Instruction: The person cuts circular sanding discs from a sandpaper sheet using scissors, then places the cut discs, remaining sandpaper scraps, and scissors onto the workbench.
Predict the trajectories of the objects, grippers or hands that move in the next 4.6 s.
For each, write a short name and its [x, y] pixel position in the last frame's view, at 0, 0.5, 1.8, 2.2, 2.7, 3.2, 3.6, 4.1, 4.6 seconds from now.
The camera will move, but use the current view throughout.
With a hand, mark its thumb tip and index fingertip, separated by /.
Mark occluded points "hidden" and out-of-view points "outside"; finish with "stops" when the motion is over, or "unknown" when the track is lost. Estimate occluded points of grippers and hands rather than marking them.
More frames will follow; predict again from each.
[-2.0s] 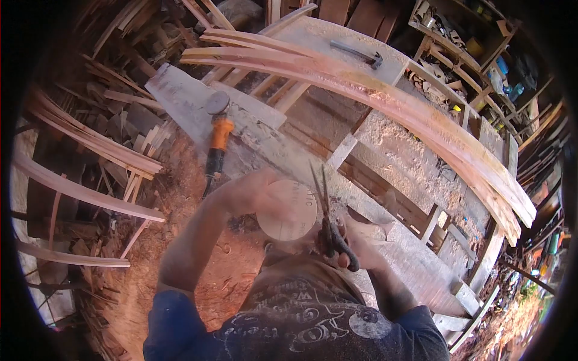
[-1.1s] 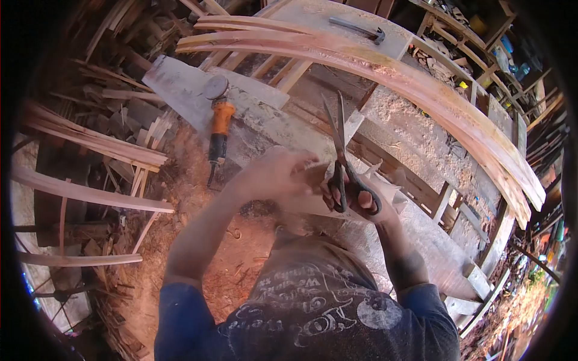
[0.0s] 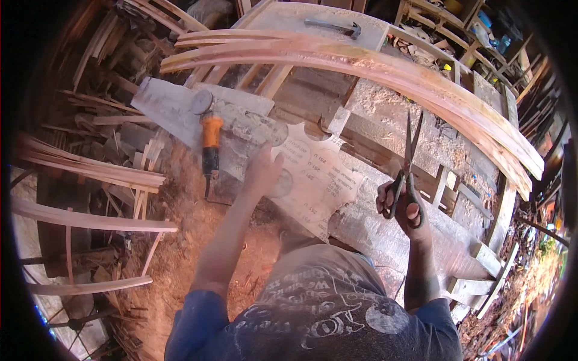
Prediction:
black-handled scissors: [406, 173] [411, 201] [354, 191] [344, 185] [349, 187] [350, 183] [352, 184] [352, 186] [352, 176]
sandpaper sheet with cutouts: [316, 179] [322, 172] [335, 115] [325, 95] [336, 83] [359, 83] [369, 89] [373, 95] [369, 97]
left hand: [284, 158]/[272, 148] [299, 146]/[297, 137] [296, 165]/[308, 138] [291, 156]/[293, 131] [300, 147]/[299, 126] [313, 144]/[305, 110] [313, 152]/[306, 112] [300, 159]/[298, 132] [318, 148]/[308, 109]
right hand: [419, 213]/[390, 202] [415, 242]/[396, 229] [365, 242]/[345, 216] [351, 234]/[337, 215] [356, 241]/[343, 218] [344, 216]/[340, 204] [346, 231]/[339, 204] [355, 248]/[338, 208] [370, 243]/[329, 205]

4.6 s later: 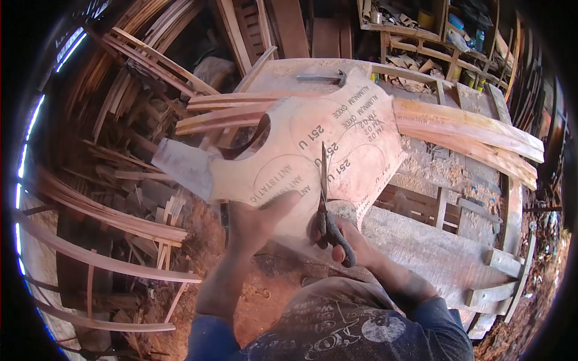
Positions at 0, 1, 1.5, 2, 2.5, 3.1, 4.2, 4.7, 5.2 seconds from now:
black-handled scissors: [323, 210] [308, 232] [317, 210] [317, 209] [313, 218] [317, 220] [314, 227] [319, 230] [319, 230]
sandpaper sheet with cutouts: [316, 153] [299, 160] [315, 161] [309, 164] [304, 171] [305, 178] [288, 192] [284, 196] [286, 199]
left hand: [294, 194]/[284, 168] [277, 184]/[273, 157] [281, 191]/[280, 161] [279, 191]/[274, 155] [273, 201]/[272, 168] [275, 208]/[276, 174] [268, 224]/[275, 182] [265, 233]/[274, 196] [262, 236]/[269, 205]
right hand: [334, 255]/[315, 236] [320, 279]/[301, 269] [329, 263]/[314, 245] [325, 257]/[319, 241] [320, 263]/[318, 246] [320, 265]/[318, 249] [320, 270]/[319, 249] [325, 273]/[324, 252] [329, 273]/[328, 254]

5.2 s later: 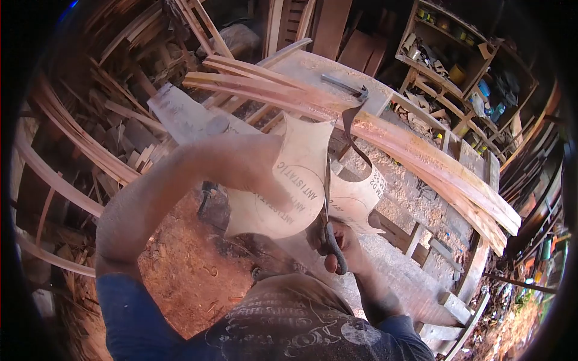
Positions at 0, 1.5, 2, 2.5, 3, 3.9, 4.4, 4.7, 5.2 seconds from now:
black-handled scissors: [327, 221] [325, 213] [302, 211] [314, 210] [319, 210] [337, 234] [343, 287] [342, 310] [388, 315]
sandpaper sheet with cutouts: [312, 180] [310, 174] [282, 163] [292, 168] [303, 171] [324, 188] [344, 245] [349, 275] [410, 289]
left hand: [278, 209]/[288, 181] [268, 183]/[254, 168] [271, 171]/[273, 164] [289, 181]/[284, 164] [300, 185]/[298, 167] [323, 212]/[326, 195] [336, 265]/[343, 252] [335, 294]/[357, 272] [393, 311]/[412, 282]
right hand: [332, 265]/[324, 247] [333, 255]/[322, 241] [296, 250]/[289, 235] [299, 250]/[294, 233] [304, 248]/[302, 230] [329, 280]/[325, 262] [315, 323]/[321, 298] [308, 334]/[319, 319] [357, 340]/[363, 328]

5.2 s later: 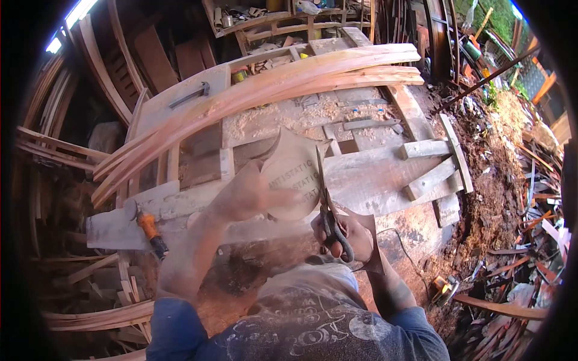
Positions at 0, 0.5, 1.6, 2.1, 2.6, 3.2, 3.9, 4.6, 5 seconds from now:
black-handled scissors: [326, 208] [372, 179] [358, 183] [369, 182] [384, 182] [390, 181] [388, 180] [391, 178] [398, 176]
sandpaper sheet with cutouts: [298, 171] [354, 140] [346, 145] [373, 145] [397, 149] [401, 152] [405, 153] [412, 164] [418, 164]
round sandpaper disc printed ANTISTATIC: hidden hidden hidden [370, 155] [387, 155] [389, 155] [389, 143] [396, 148] [402, 146]
left hand: [299, 200]/[300, 165] [353, 166]/[352, 142] [338, 152]/[336, 146] [361, 157]/[355, 154] [377, 158]/[369, 158] [381, 161]/[370, 160] [378, 150]/[375, 149] [384, 156]/[375, 158] [391, 157]/[383, 155]
right hand: [321, 251]/[323, 237] [384, 210]/[370, 205] [369, 209]/[352, 206] [372, 220]/[365, 208] [388, 220]/[383, 209] [400, 215]/[386, 206] [396, 212]/[378, 202] [389, 212]/[385, 200] [414, 205]/[390, 205]

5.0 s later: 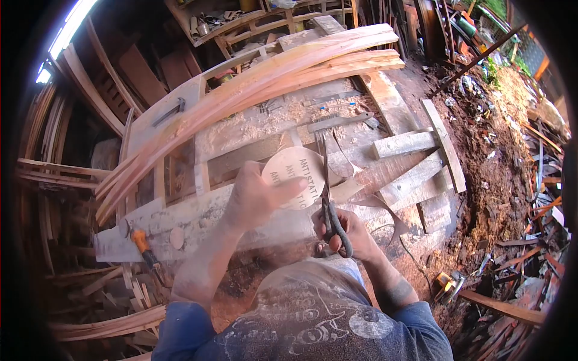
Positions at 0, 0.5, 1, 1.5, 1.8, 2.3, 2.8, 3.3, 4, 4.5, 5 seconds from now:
black-handled scissors: [326, 200] [327, 205] [330, 208] [330, 208] [327, 206] [314, 195] [309, 186] [321, 175] [359, 197] [307, 237] [289, 208]
sandpaper sheet with cutouts: [345, 188] [343, 188] [340, 184] [337, 193] [297, 231] [255, 233] [255, 233] [262, 202] [281, 229] [201, 153] [222, 162]
round sandpaper disc printed ANTISTATIC: [294, 178] [293, 186] [297, 193] [295, 193] [291, 190] [250, 204] [187, 228] stops
left hand: [303, 183]/[302, 179] [300, 195]/[296, 182] [302, 200]/[303, 191] [301, 201]/[304, 191] [295, 203]/[300, 186] [246, 212]/[249, 202] [180, 221]/[170, 222] [261, 214]/[265, 212] [280, 223]/[283, 218] [231, 184]/[232, 170] [255, 194]/[262, 189]
right hand: [333, 243]/[324, 232] [331, 250]/[326, 235] [327, 252]/[328, 233] [336, 247]/[328, 234] [326, 243]/[321, 229] [329, 224]/[311, 212] [329, 215]/[310, 213] [341, 215]/[312, 204] [348, 217]/[354, 211] [307, 272]/[308, 249] [285, 246]/[287, 221]

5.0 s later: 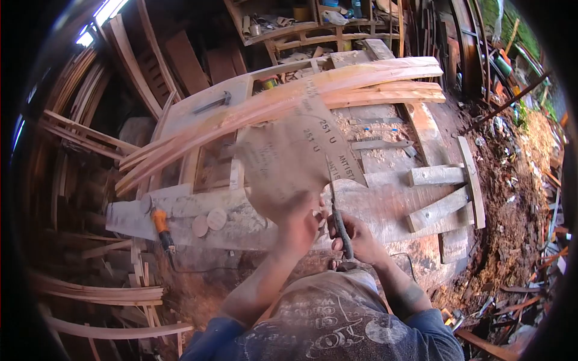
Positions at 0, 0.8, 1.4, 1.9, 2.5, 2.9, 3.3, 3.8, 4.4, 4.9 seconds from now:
black-handled scissors: [337, 215] [368, 214] [344, 235] [332, 213] [337, 204] [348, 206] [348, 206] [342, 213] [354, 214] [351, 218]
sandpaper sheet with cutouts: [294, 158] [306, 184] [264, 139] [266, 157] [291, 171] [283, 181] [282, 182] [275, 188] [348, 173] [307, 207]
left hand: [308, 195]/[315, 193] [287, 181]/[291, 175] [239, 150]/[238, 137] [255, 178]/[248, 161] [264, 207]/[262, 188] [277, 213]/[267, 189] [285, 224]/[275, 210] [269, 228]/[258, 203] [303, 266]/[304, 256] [297, 197]/[291, 192]
right hand: [328, 249]/[330, 227] [373, 241]/[362, 229] [350, 267]/[343, 249] [339, 247]/[330, 238] [343, 246]/[329, 223] [354, 253]/[331, 211] [350, 252]/[331, 218] [337, 265]/[327, 216] [352, 260]/[349, 224] [357, 270]/[342, 226]

